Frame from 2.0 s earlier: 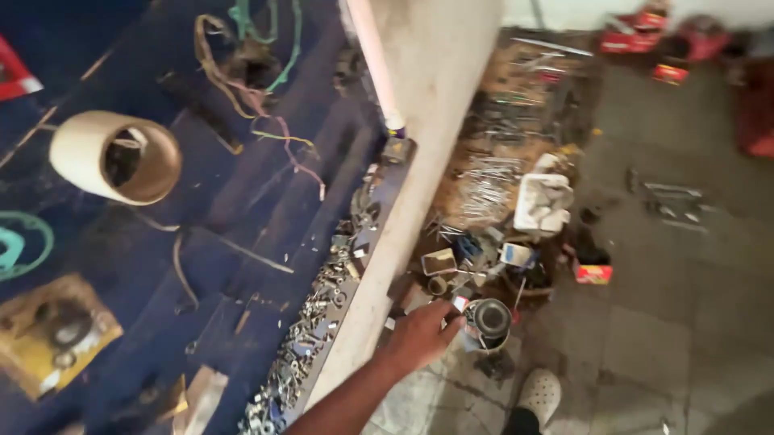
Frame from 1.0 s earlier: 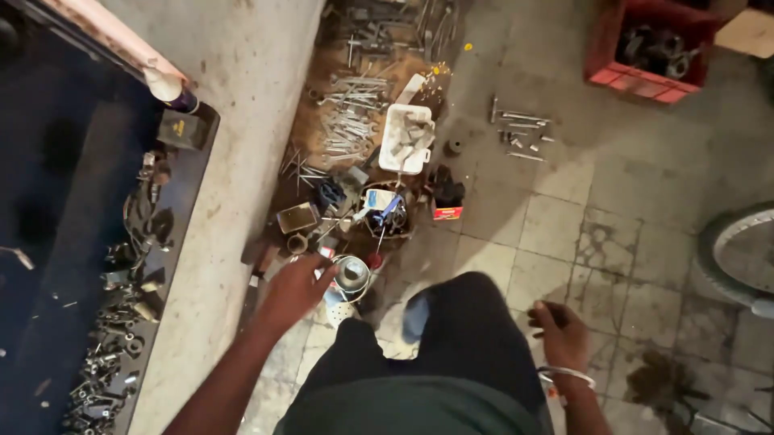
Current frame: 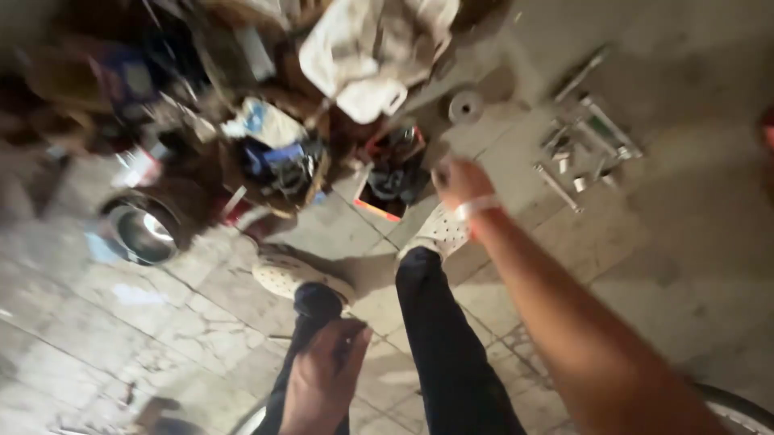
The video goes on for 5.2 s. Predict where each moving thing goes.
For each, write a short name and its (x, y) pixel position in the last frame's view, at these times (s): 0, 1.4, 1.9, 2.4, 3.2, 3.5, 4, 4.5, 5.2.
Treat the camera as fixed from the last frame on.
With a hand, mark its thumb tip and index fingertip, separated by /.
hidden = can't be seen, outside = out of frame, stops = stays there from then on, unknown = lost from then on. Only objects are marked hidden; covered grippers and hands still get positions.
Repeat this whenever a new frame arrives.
flat metal scraper blade: hidden (319, 250) (342, 280) (310, 294) (271, 317) (236, 313) hidden hidden hidden
dark grey rag: (393, 181) (379, 212) (366, 286) (332, 302) (291, 311) (257, 310) (261, 285) (219, 251) (227, 257)
blue chain cleaning brush: (276, 155) (276, 155) (276, 155) (276, 155) (278, 165) (278, 203) (267, 284) (238, 251) (244, 260)
white and blue spouted pouch: (269, 123) (269, 123) (269, 123) (269, 123) (269, 123) (269, 123) (269, 123) (263, 211) (269, 212)
left hand: (367, 344)/(358, 332) (343, 251)/(334, 255) (364, 296)/(361, 293) (329, 312)/(324, 298) (293, 316)/(294, 310) (251, 293)/(261, 298) (255, 278)/(268, 288) (222, 253)/(230, 259) (229, 261)/(236, 265)
right hand: (435, 180)/(444, 176) (384, 225)/(393, 220) (408, 230)/(410, 226) (343, 187)/(347, 180) (296, 175)/(283, 155) (273, 227)/(292, 217) (262, 194)/(279, 168) (278, 209)/(280, 196) (282, 206)/(278, 200)

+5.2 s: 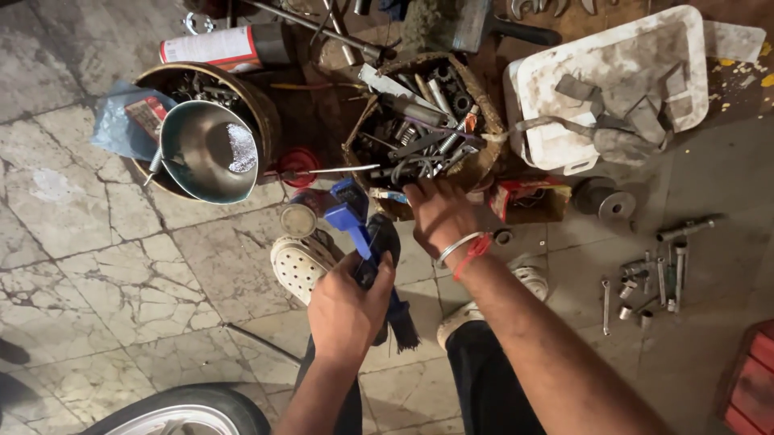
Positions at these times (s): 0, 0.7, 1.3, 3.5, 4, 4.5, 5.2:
dark grey rag: (382, 248) (387, 236) (389, 239) (494, 284) (497, 277) (482, 266) (496, 298)
blue chain cleaning brush: (366, 251) (368, 236) (374, 243) (457, 278) (457, 270) (450, 264) (451, 286)
white and blue spouted pouch: (391, 195) (419, 164) (432, 168) (443, 178) stops
dirty beige cloth: (617, 121) (617, 121) (617, 121) (635, 24) (411, 117) stops
white plastic toolbox with hinged lid: (607, 91) (607, 91) (607, 91) (625, 83) (618, 58) stops
left hand: (388, 257)/(374, 260) (393, 243)/(376, 248) (398, 249)/(382, 253) (506, 299)/(480, 290) (506, 288)/(481, 283) (491, 279)/(468, 277) (511, 310)/(482, 298)
right hand: (418, 199)/(413, 188) (430, 169)/(443, 144) (476, 182)/(479, 170) (632, 13)/(627, 3) (551, 139)/(557, 132) (547, 141)/(543, 144) (595, 177)/(624, 174)

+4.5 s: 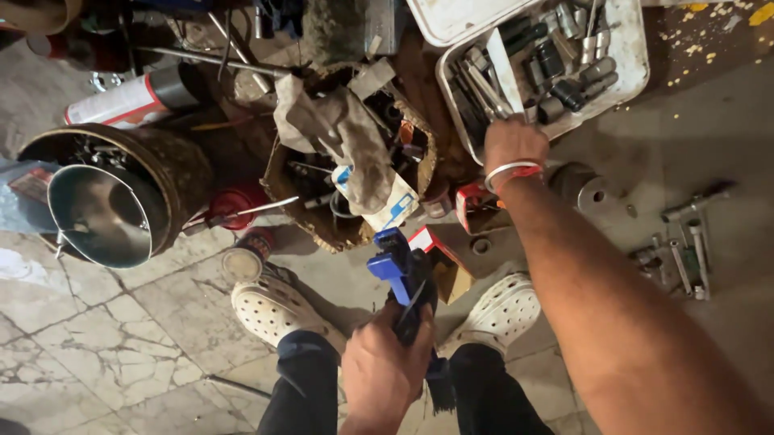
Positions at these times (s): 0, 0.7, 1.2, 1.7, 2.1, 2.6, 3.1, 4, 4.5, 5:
dark grey rag: (420, 296) (426, 340) outside hidden hidden hidden hidden hidden hidden hidden
blue chain cleaning brush: (404, 290) (406, 330) outside hidden hidden hidden hidden hidden hidden outside
small metal socket tool: hidden (555, 160) outside hidden hidden hidden hidden hidden outside outside
left hand: (427, 312)/(407, 310) (439, 353)/(413, 338) outside unknown
right hand: (502, 134)/(499, 137) (542, 171)/(575, 162) outside unknown

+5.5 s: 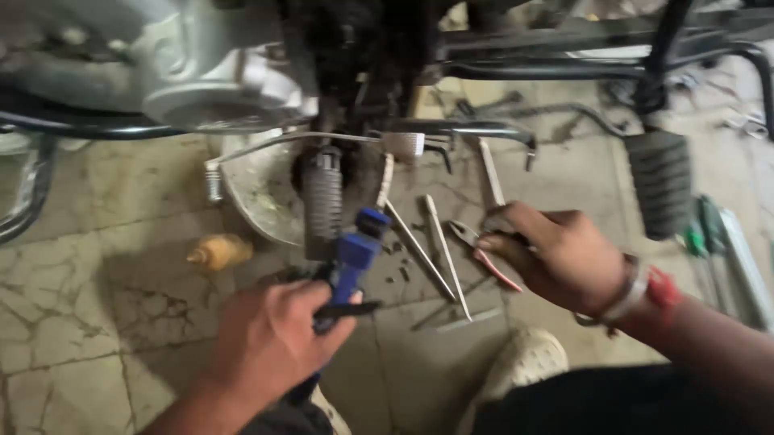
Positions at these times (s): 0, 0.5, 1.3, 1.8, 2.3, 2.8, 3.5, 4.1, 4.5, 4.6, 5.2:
flat metal scraper blade: (351, 309) (394, 350) (402, 308) (393, 287) (383, 262) (371, 231) (396, 218) (316, 168) (309, 146) (308, 149) (306, 129)
dark grey rag: hidden hidden (378, 367) (365, 343) (355, 324) stops
blue chain cleaning brush: (345, 284) (373, 304) (394, 307) (383, 293) stops
small metal socket tool: (493, 226) (469, 285) (452, 289) (447, 270) (450, 257) hidden hidden hidden hidden hidden hidden
left hand: (347, 317)/(332, 299) (384, 372)/(358, 359) (406, 321)/(384, 323) (377, 309)/(358, 303) (349, 294)/(333, 281) (379, 254)/(393, 255) (374, 281)/(365, 295) (319, 181)/(327, 199) (311, 186)/(331, 188) stops
right hand: (480, 247)/(486, 231) (450, 297)/(471, 283) (441, 270)/(444, 269) (436, 274)/(441, 272) (456, 275)/(444, 261) (411, 291)/(413, 271) (409, 260)/(411, 255) (330, 202)/(329, 169) (319, 174)/(309, 142) (324, 175)/(312, 145) (318, 152)/(312, 138)

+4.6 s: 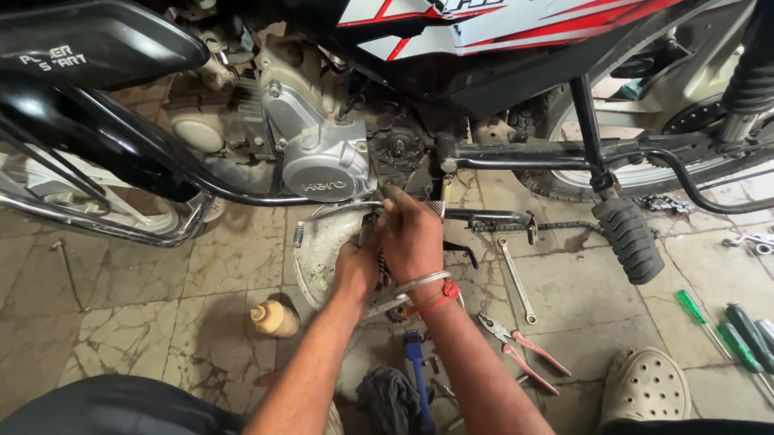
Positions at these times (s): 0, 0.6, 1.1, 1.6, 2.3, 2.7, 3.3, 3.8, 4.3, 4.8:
flat metal scraper blade: (383, 186) (383, 179) (396, 190) (384, 184) (381, 178) (382, 172) (380, 168) (432, 225) (406, 262) (474, 255)
left hand: (379, 222)/(390, 236) (376, 225)/(388, 239) (384, 218)/(392, 239) (381, 220)/(390, 238) (374, 223)/(387, 235) (369, 215)/(386, 238) (366, 214)/(388, 235) (358, 215)/(373, 239) (354, 218)/(357, 233) (353, 219)/(363, 227)
right hand: (390, 203)/(386, 185) (388, 193)/(385, 186) (399, 213)/(399, 191) (392, 211)/(393, 190) (383, 193)/(389, 188) (390, 183)/(387, 197) (394, 193)/(389, 197) (440, 252)/(435, 254) (417, 291)/(412, 273) (467, 277)/(462, 281)

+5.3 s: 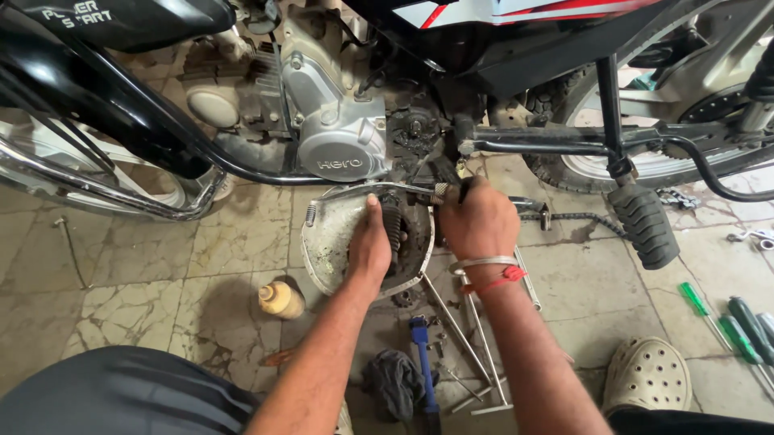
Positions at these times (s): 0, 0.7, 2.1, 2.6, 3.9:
flat metal scraper blade: (445, 172) (443, 179) hidden hidden (406, 159)
left hand: (368, 198)/(396, 220) (364, 209)/(342, 227) (388, 230)/(371, 243) (389, 231)/(372, 240) (386, 233)/(378, 231)
right hand: (447, 185)/(462, 192) (451, 192)/(462, 181) (417, 164)/(427, 162) (417, 167)/(429, 164) (416, 169)/(422, 179)

